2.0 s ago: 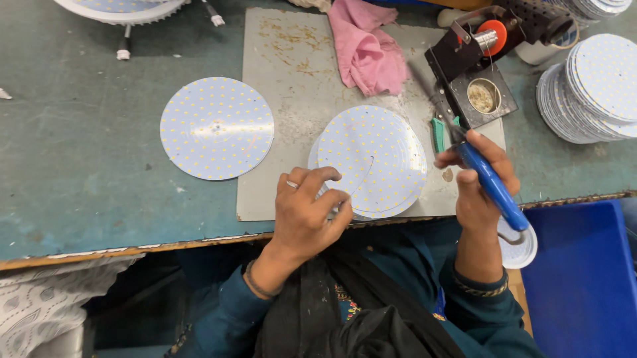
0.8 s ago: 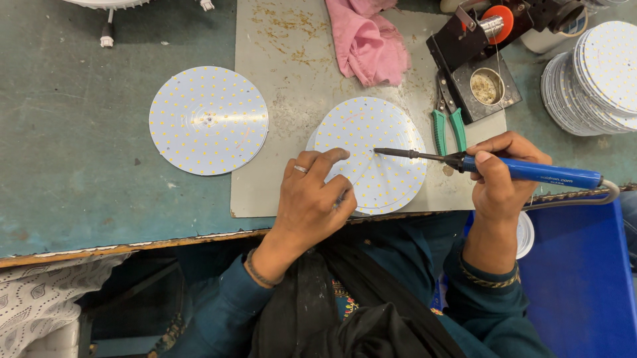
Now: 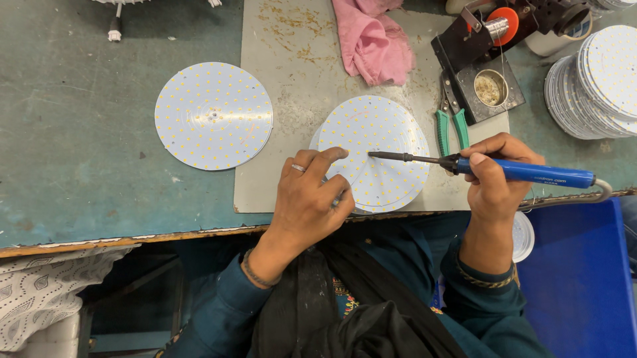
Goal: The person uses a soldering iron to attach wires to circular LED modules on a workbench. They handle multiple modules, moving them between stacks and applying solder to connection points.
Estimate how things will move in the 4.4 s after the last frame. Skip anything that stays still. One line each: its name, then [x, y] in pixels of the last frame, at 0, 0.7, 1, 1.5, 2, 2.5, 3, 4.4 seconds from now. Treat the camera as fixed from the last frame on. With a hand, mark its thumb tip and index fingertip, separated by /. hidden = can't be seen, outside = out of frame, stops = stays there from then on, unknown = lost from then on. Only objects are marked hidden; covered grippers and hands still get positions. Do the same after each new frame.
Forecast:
blue soldering iron: [483, 167] [503, 164] [505, 159] [503, 160] [492, 159] [488, 166] [479, 162] [493, 171]
solder wire: [355, 179] [312, 163] [289, 154] [252, 140] [206, 152] [364, 163] [364, 167] hidden
round white LED board: [374, 151] [342, 155] [303, 148] [259, 107] [187, 89] [192, 94] stops
left hand: [347, 190]/[338, 191] [284, 172]/[286, 161] [228, 153]/[230, 159] [242, 151]/[239, 155] [211, 145]/[209, 147] [358, 174]/[353, 170] [356, 180]/[350, 176] [354, 191]/[350, 183]
right hand: [481, 157]/[468, 158] [514, 156]/[497, 157] [519, 154]/[504, 154] [513, 154]/[499, 154] [513, 154]/[500, 157] [492, 156]/[475, 158] [480, 153]/[466, 154] [500, 162]/[483, 163]

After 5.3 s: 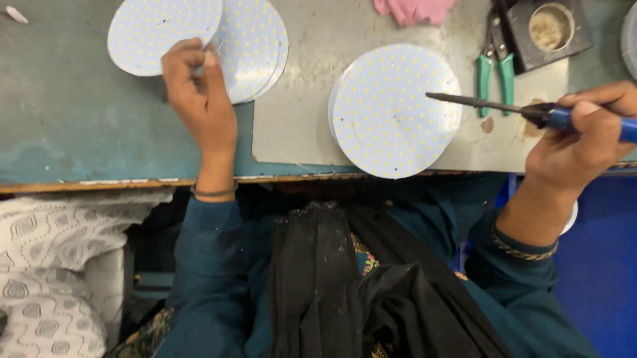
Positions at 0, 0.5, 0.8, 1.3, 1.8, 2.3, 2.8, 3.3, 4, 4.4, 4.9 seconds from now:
blue soldering iron: [562, 118] [538, 110] [544, 118] [527, 121] [528, 122] [532, 126] [539, 126] [556, 125] [433, 116] [437, 126] [519, 93]
solder wire: [217, 48] [374, 95] [386, 117] [392, 119] [395, 116] hidden hidden hidden hidden [397, 143] [367, 144]
round white LED board: [165, 27] [181, 37] stops
round white LED board: [396, 112] [396, 112] [396, 112] [396, 112] [396, 112] [396, 112] [396, 112] [389, 105] [203, 54] stops
left hand: [209, 58]/[208, 60] [364, 102]/[355, 101] [379, 124]/[374, 120] [385, 128]/[379, 126] [389, 120]/[384, 116] [391, 125]/[386, 124] [395, 120]/[391, 118] [350, 158]/[347, 158] [364, 146]/[362, 142] [385, 148]/[382, 155] [345, 156]/[339, 153]
right hand: [587, 116]/[573, 122] [550, 109]/[537, 106] [554, 109]/[535, 110] [530, 113]/[511, 112] [527, 115]/[509, 113] [534, 121]/[518, 120] [545, 121]/[528, 120] [577, 121]/[556, 122] [413, 138]/[427, 109] [411, 143]/[428, 125] [501, 112]/[524, 73]

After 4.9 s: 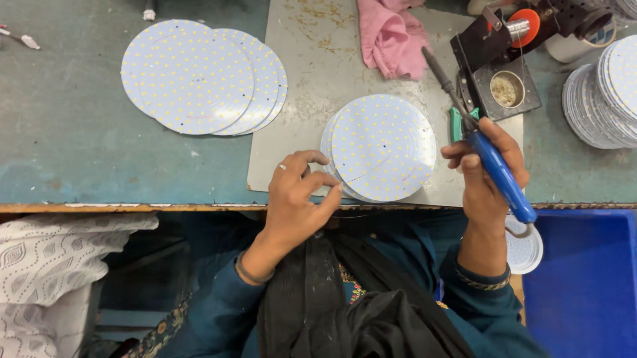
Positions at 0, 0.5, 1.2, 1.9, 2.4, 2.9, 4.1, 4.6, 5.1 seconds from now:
blue soldering iron: [480, 142] [500, 165] [494, 161] [495, 165] [495, 164] [521, 164] [534, 162] [508, 169] [491, 165]
round white LED board: [383, 147] [383, 147] [383, 147] [383, 147] [383, 147] [368, 147] [277, 105] [204, 76] [204, 76]
left hand: [336, 188]/[331, 185] [341, 187]/[336, 183] [346, 182]/[340, 180] [343, 184]/[338, 181] [349, 177]/[344, 174] [325, 192]/[324, 189] [233, 140]/[238, 140] [336, 170]/[332, 168] [352, 186]/[346, 186]
right hand: [467, 157]/[482, 127] [506, 154]/[492, 157] [493, 148]/[482, 153] [498, 156]/[487, 160] [501, 155]/[491, 158] [538, 156]/[523, 159] [558, 158]/[539, 159] [525, 164]/[508, 166] [497, 155]/[485, 156]

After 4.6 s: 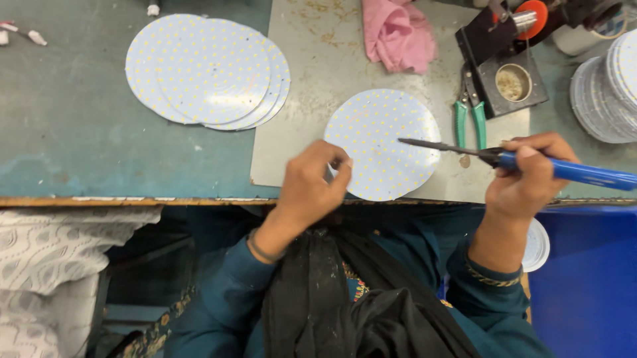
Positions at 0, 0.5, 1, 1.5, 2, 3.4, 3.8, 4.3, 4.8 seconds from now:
blue soldering iron: [518, 161] [501, 157] [493, 156] [504, 158] [485, 163] [556, 167] [560, 163] [522, 158] [501, 152]
solder wire: [356, 161] [372, 167] [373, 162] [368, 166] [365, 166] [355, 201] [362, 177] [371, 148] [385, 146]
round white LED board: [383, 145] [383, 145] [383, 145] [383, 145] [383, 145] [370, 162] [296, 94] [224, 76] [224, 76]
left hand: [344, 162]/[340, 161] [360, 179]/[354, 178] [363, 174]/[357, 171] [356, 177]/[350, 176] [354, 174]/[348, 174] [342, 209]/[338, 209] [247, 148]/[247, 147] [357, 158]/[353, 157] [376, 157]/[369, 156]
right hand: [535, 155]/[518, 158] [507, 147]/[495, 148] [497, 145]/[484, 146] [511, 148]/[497, 152] [486, 155]/[475, 153] [573, 161]/[557, 161] [581, 159]/[569, 159] [537, 151]/[520, 152] [507, 139]/[497, 141]

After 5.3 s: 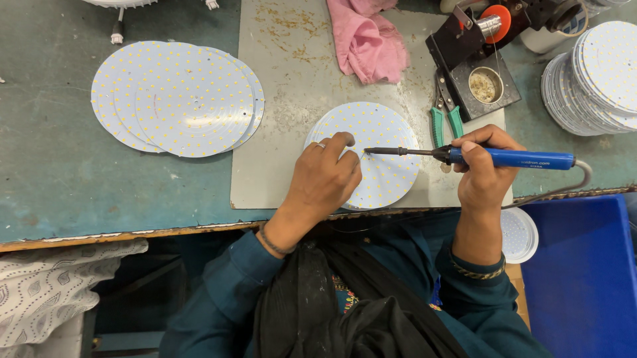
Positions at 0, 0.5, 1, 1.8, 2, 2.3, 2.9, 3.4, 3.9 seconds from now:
blue soldering iron: [470, 156] [478, 165] [483, 164] [495, 158] [496, 159] [507, 159] [377, 184] [564, 244] [553, 175]
solder wire: [362, 157] [366, 163] [341, 184] [299, 218] [289, 227] [309, 222] [358, 211] [374, 260] [444, 212]
round white LED board: [364, 155] [364, 155] [364, 155] [324, 138] [315, 140] [196, 110] [143, 103] stops
left hand: [356, 165]/[349, 163] [359, 171]/[354, 169] [361, 180]/[357, 175] [276, 184]/[277, 180] [269, 173]/[272, 172] [173, 142]/[176, 135] [334, 198]/[336, 201] [336, 240]/[329, 244] [126, 239]/[116, 244]
right hand: [471, 147]/[460, 147] [481, 156]/[470, 156] [489, 155]/[475, 157] [512, 152]/[501, 157] [516, 153]/[505, 160] [524, 153]/[512, 155] [370, 204]/[368, 167] [549, 230]/[562, 220] [526, 195]/[549, 180]

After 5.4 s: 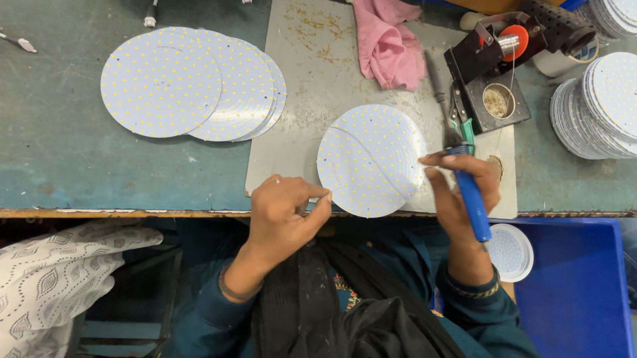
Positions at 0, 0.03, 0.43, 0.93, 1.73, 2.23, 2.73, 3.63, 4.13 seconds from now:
blue soldering iron: [461, 159] [465, 159] [482, 176] [500, 177] [490, 175] [475, 172] [473, 171] [478, 180] [483, 181]
solder wire: [358, 164] [356, 166] [347, 183] [179, 277] [338, 198] [339, 200] [344, 193] [349, 192] [355, 224]
left hand: [326, 199]/[320, 199] [326, 199]/[319, 201] [325, 206]/[316, 204] [130, 280]/[132, 276] [315, 217]/[306, 220] [321, 216]/[314, 217] [327, 206]/[319, 207] [334, 205]/[329, 205] [345, 231]/[339, 227]
right hand: [430, 171]/[453, 162] [435, 169]/[457, 159] [497, 183]/[483, 162] [516, 175]/[502, 168] [497, 165]/[484, 166] [475, 163]/[465, 163] [473, 163]/[463, 164] [480, 173]/[468, 174] [489, 172]/[479, 173]

